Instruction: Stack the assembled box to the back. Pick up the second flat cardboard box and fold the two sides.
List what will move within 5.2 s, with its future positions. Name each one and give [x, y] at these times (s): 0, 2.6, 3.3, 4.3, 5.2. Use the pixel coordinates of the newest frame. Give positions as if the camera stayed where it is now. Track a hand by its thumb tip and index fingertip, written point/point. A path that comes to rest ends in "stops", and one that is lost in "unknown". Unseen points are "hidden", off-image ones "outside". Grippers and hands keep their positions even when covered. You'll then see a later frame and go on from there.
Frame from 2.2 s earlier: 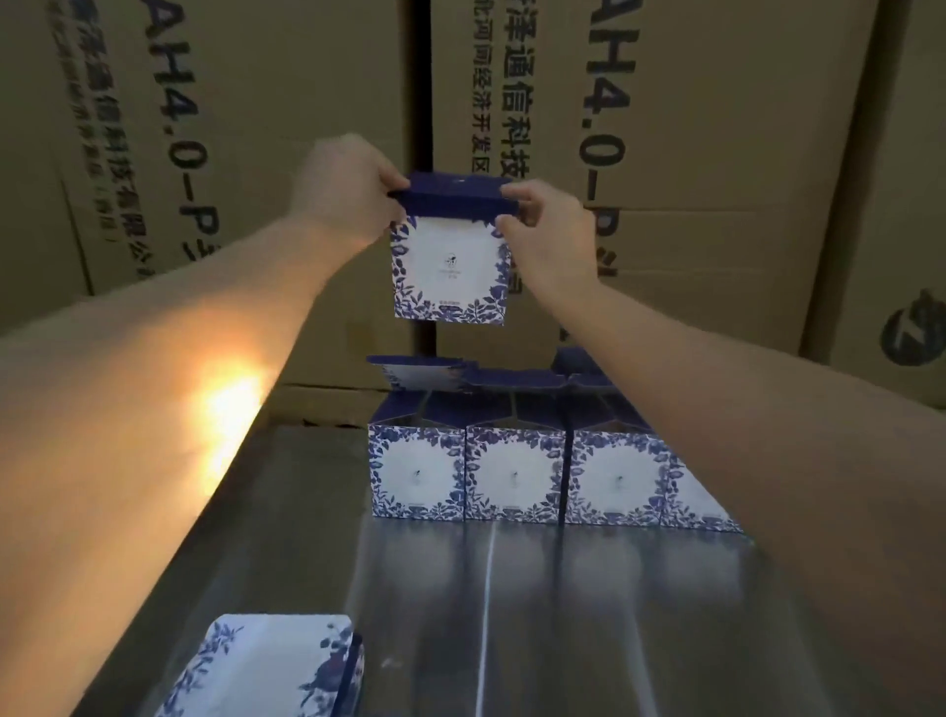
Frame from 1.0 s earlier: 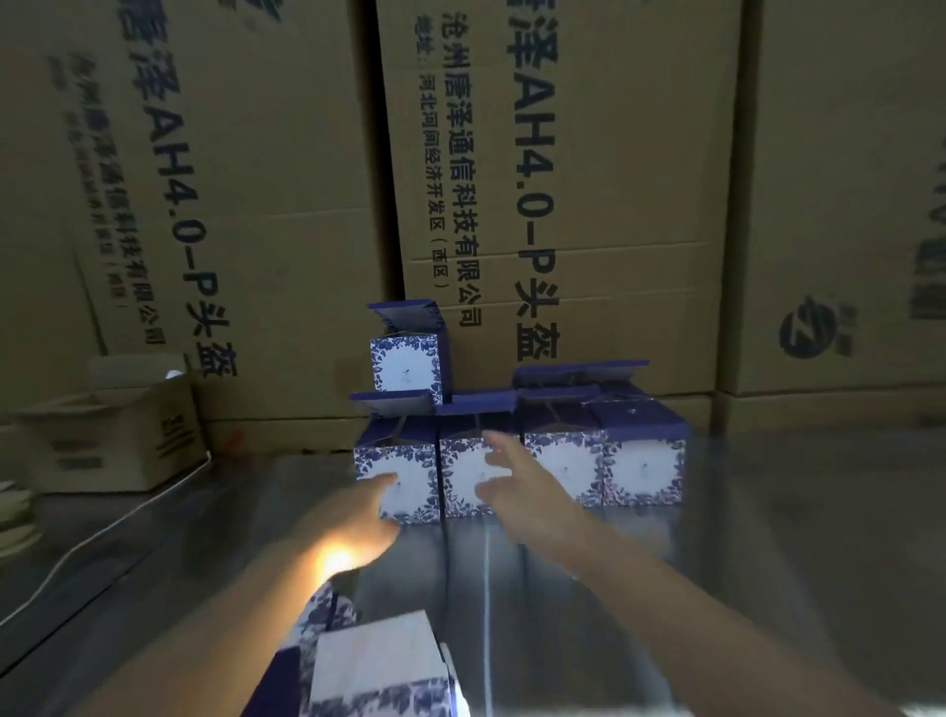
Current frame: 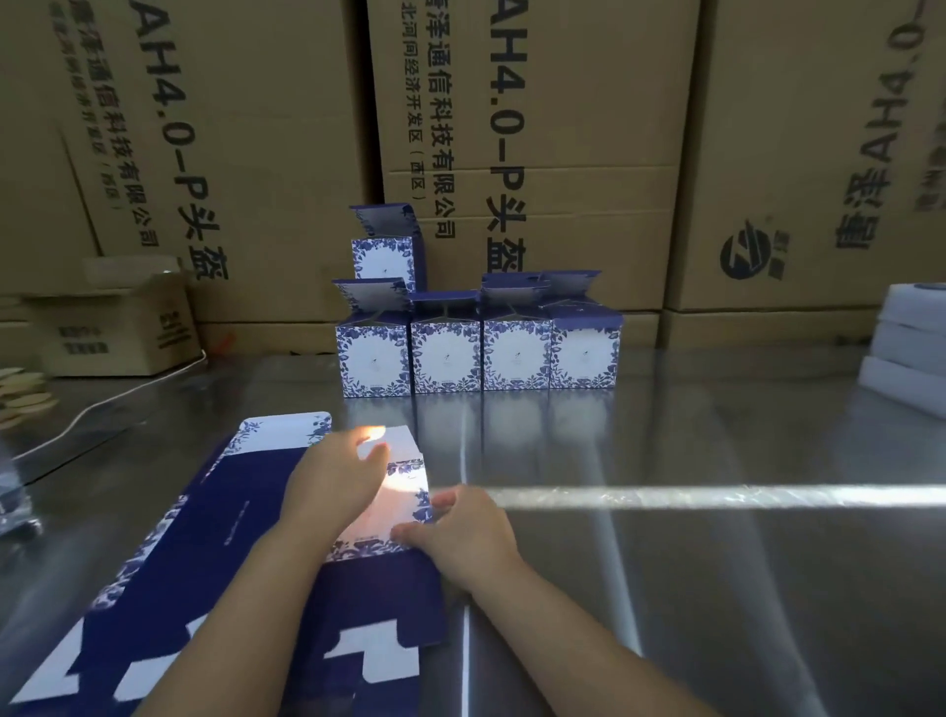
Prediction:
blue and white floral box blank with open flaps: [310, 554] [543, 485] [541, 501] [517, 420] [538, 441]
left hand: [375, 439]/[378, 421] [433, 421]/[452, 447] [465, 492]/[470, 486] [422, 407]/[506, 421] [431, 422]/[482, 444]
right hand: [388, 529]/[415, 512] [601, 471]/[591, 479] [592, 491]/[613, 459] [575, 464]/[571, 403] [618, 458]/[597, 410]

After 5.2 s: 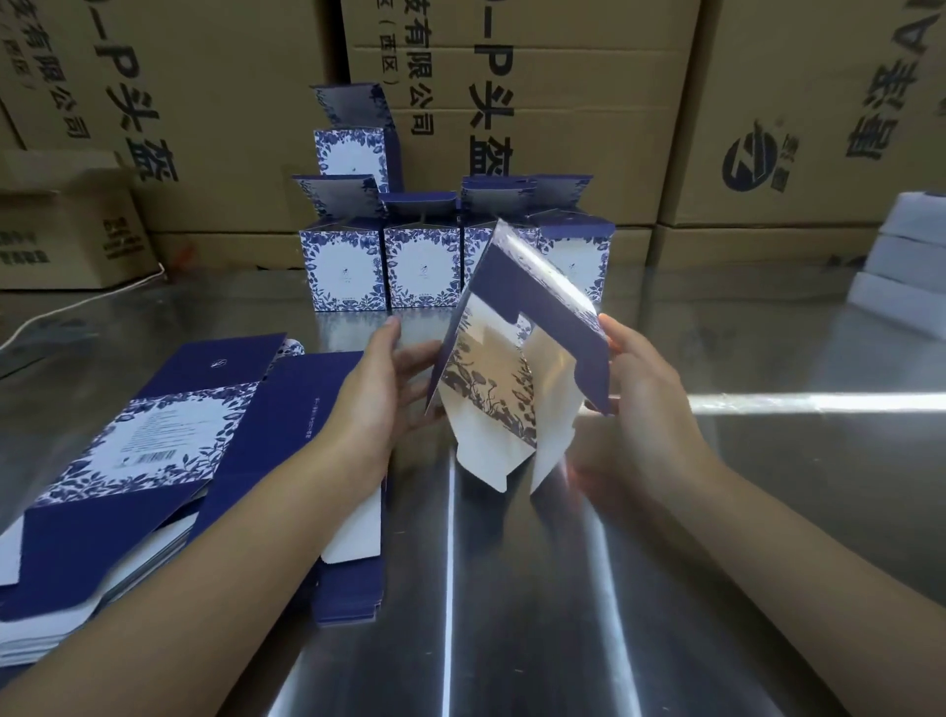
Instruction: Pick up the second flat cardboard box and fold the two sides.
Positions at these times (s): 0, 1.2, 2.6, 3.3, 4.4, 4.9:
blue and white floral box blank with open flaps: [517, 347] [518, 349] [510, 379] [522, 308] [511, 348] [519, 348]
left hand: [399, 320]/[456, 346] [488, 346]/[531, 342] [404, 388]/[422, 368] [464, 341]/[449, 279] [468, 313]/[521, 323] [411, 309]/[466, 347]
right hand: [600, 359]/[582, 311] [544, 411]/[505, 325] [581, 396]/[583, 383] [601, 313]/[565, 307] [548, 344]/[500, 327] [576, 322]/[568, 309]

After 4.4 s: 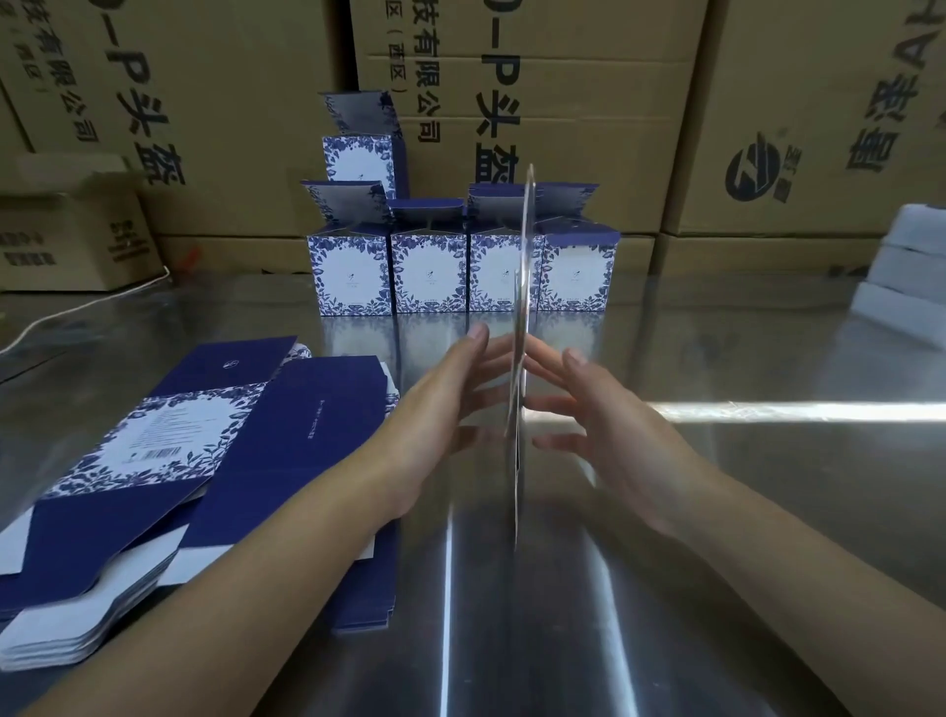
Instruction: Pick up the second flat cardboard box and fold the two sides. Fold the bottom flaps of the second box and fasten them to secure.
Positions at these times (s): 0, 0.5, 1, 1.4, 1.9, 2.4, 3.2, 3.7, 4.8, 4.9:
blue and white floral box blank with open flaps: [523, 355] [529, 355] [529, 384] [531, 386] [520, 383] [523, 383] [530, 423] stops
left hand: [481, 320]/[532, 330] [422, 315]/[476, 354] [462, 352]/[495, 382] [437, 383]/[449, 339] [470, 387]/[455, 306] [461, 382]/[463, 346] [505, 393]/[518, 348] [523, 385]/[537, 354] [527, 375]/[536, 335] [526, 377]/[535, 338]
right hand: [561, 352]/[512, 334] [587, 330]/[578, 316] [596, 333]/[597, 318] [619, 338]/[594, 356] [578, 384]/[604, 357] [591, 374]/[591, 352] [616, 385]/[588, 408] [565, 386]/[550, 356] [544, 379]/[541, 356] [547, 383]/[545, 355]

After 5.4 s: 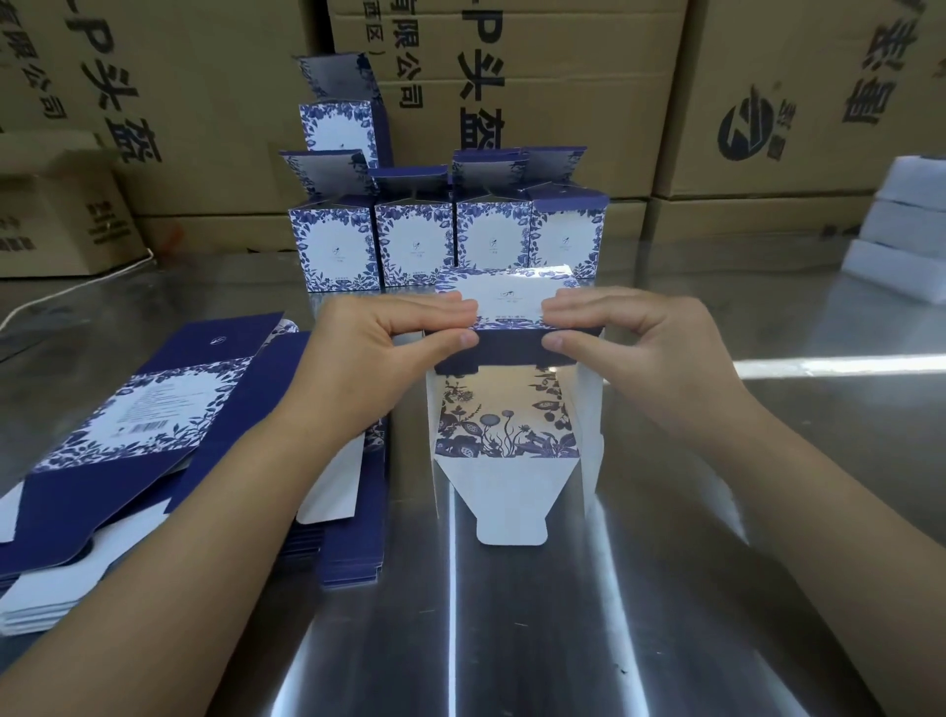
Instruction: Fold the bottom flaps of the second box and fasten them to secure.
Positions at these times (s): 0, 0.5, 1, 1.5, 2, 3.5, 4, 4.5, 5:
left hand: [468, 337]/[466, 294] [447, 328]/[447, 287] [441, 321]/[444, 288] [448, 321]/[450, 293] [453, 323]/[456, 292] [475, 328]/[479, 306] [493, 325]/[494, 291] [474, 324]/[470, 293] [457, 315]/[460, 294]
right hand: [546, 340]/[543, 306] [556, 331]/[552, 290] [575, 317]/[553, 298] [573, 316]/[569, 300] [573, 317]/[567, 300] [533, 323]/[526, 310] [525, 328]/[519, 302] [526, 326]/[519, 300] [542, 321]/[534, 300]

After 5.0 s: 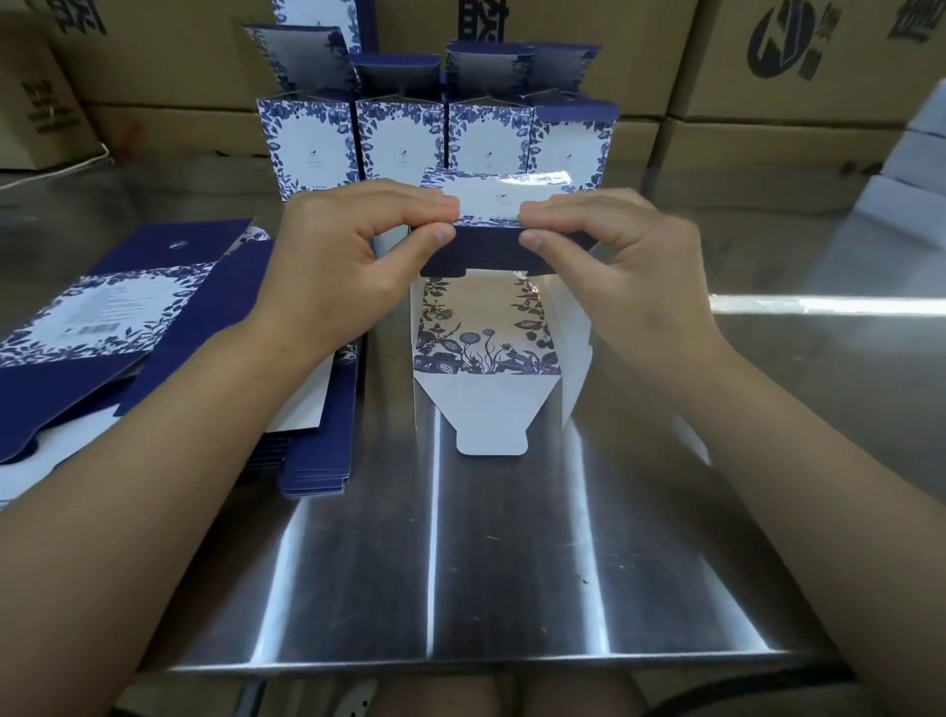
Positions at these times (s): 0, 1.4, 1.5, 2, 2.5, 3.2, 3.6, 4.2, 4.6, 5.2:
blue and white floral box blank with open flaps: [489, 285] [473, 262] [475, 242] [499, 216] [486, 263] [467, 267] [461, 266] [476, 281] [489, 292] [492, 292]
left hand: [438, 215]/[442, 192] [404, 214]/[425, 171] [398, 212]/[412, 171] [387, 219]/[399, 223] [372, 160]/[398, 190] [437, 216]/[439, 176] [444, 224]/[436, 175] [465, 253]/[453, 192] [487, 269]/[472, 214] [484, 266]/[485, 198]
right hand: [532, 227]/[525, 203] [546, 299]/[533, 241] [542, 274]/[547, 211] [639, 172]/[614, 160] [612, 197]/[562, 192] [531, 256]/[534, 194] [537, 292]/[528, 189] [551, 237]/[545, 221] [534, 246]/[533, 202] [548, 248]/[546, 212]

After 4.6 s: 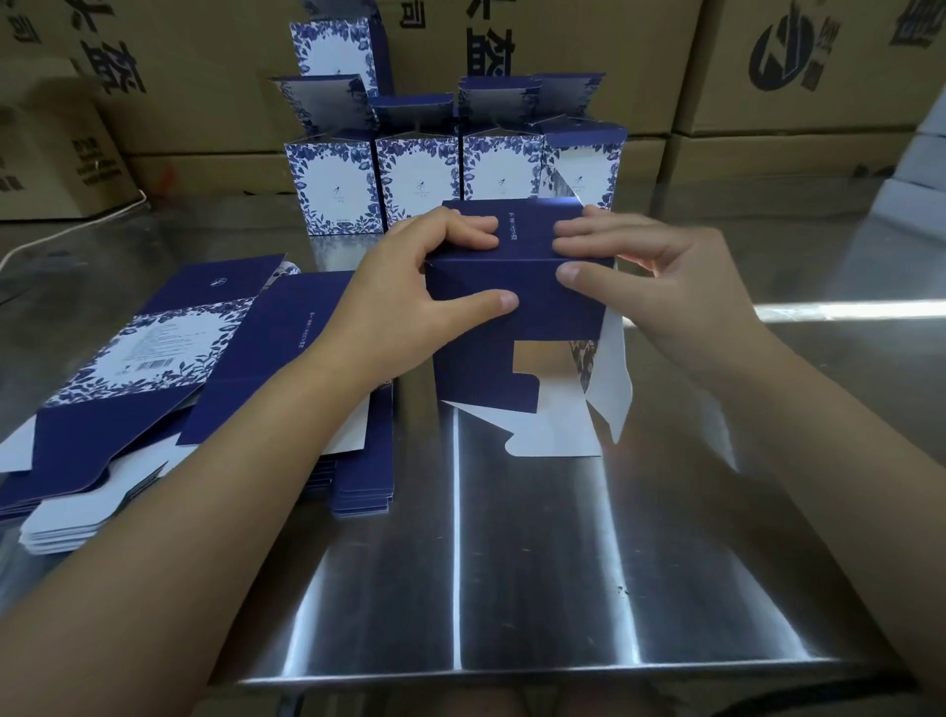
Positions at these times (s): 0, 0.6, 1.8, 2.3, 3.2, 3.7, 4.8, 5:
left hand: [514, 295]/[499, 245] [512, 292]/[511, 230] [499, 278]/[507, 223] [499, 281]/[510, 226] [505, 285]/[515, 231] [505, 278]/[515, 227] [517, 273]/[525, 213] [516, 275]/[522, 218]
right hand: [559, 271]/[557, 231] [572, 273]/[569, 240] [544, 263]/[540, 234] [564, 276]/[572, 245] [551, 274]/[548, 247] [555, 262]/[554, 243] [536, 278]/[528, 234] [535, 281]/[527, 239]

